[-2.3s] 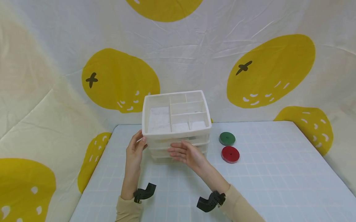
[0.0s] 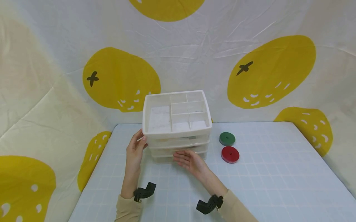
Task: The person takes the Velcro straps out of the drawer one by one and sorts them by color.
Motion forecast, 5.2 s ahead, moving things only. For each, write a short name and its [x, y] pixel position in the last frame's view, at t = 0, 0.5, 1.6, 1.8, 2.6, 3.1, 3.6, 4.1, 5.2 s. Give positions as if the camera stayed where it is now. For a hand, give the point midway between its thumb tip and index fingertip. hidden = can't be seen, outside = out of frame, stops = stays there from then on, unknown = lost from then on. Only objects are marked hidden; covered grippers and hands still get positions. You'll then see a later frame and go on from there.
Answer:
clear plastic drawer: [179, 149] [179, 152] [179, 159] [180, 161] [180, 165] [181, 167] stops
right hand: [180, 152] [180, 154] [181, 167] [181, 169] [181, 177] [180, 182] [181, 184] [184, 186] [191, 185]

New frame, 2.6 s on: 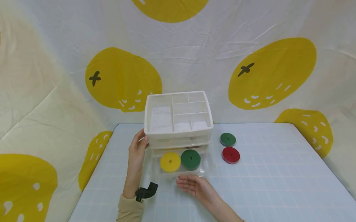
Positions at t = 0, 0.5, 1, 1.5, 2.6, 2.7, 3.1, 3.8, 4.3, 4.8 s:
right hand: [182, 177] [181, 182] [182, 184] [185, 186] [193, 185] [192, 183] [192, 173] [190, 168] stops

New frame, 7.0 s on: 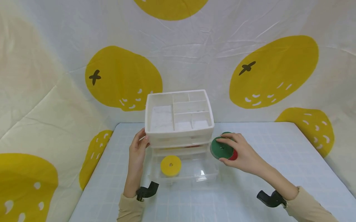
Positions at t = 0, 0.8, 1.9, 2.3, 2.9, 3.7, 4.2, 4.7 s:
green Velcro strap roll: [222, 148] [239, 143] [245, 136] [245, 137] stops
right hand: [219, 152] [237, 144] [244, 137] [245, 137] [244, 139] [246, 138] [243, 135] [233, 139]

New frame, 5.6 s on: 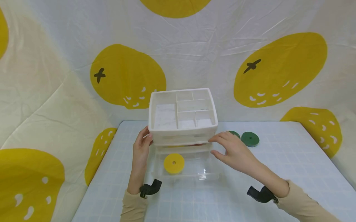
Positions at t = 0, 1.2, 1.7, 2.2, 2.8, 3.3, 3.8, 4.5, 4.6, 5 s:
yellow Velcro strap roll: [174, 163] [174, 163] [174, 163] [173, 164] [174, 164] [178, 161] [190, 156] [210, 154] [212, 154] [225, 154]
right hand: [210, 149] [174, 168] [172, 166] [171, 168] [171, 168] [176, 165] [187, 161] [207, 159] [210, 158] [224, 158]

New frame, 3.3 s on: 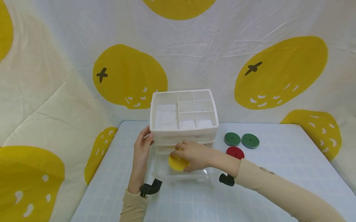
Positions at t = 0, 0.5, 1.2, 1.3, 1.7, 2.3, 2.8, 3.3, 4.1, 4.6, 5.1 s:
yellow Velcro strap roll: [179, 161] [190, 156] [210, 155] [213, 155] [226, 155] [238, 163] [240, 170] [241, 172] stops
right hand: [177, 165] [188, 161] [208, 159] [211, 159] [224, 159] [237, 167] [238, 173] [239, 175] [238, 177] [233, 178] [218, 188]

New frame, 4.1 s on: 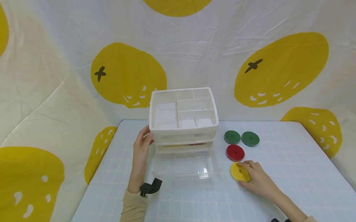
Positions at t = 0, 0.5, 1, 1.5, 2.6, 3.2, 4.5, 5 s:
clear plastic drawer: [186, 164] [186, 164] [186, 164] [186, 164] [186, 164] [186, 163] [185, 154] [185, 151]
right hand: [238, 175] [234, 176] [218, 187] [201, 193] [183, 181] [182, 178] [180, 163] [180, 158]

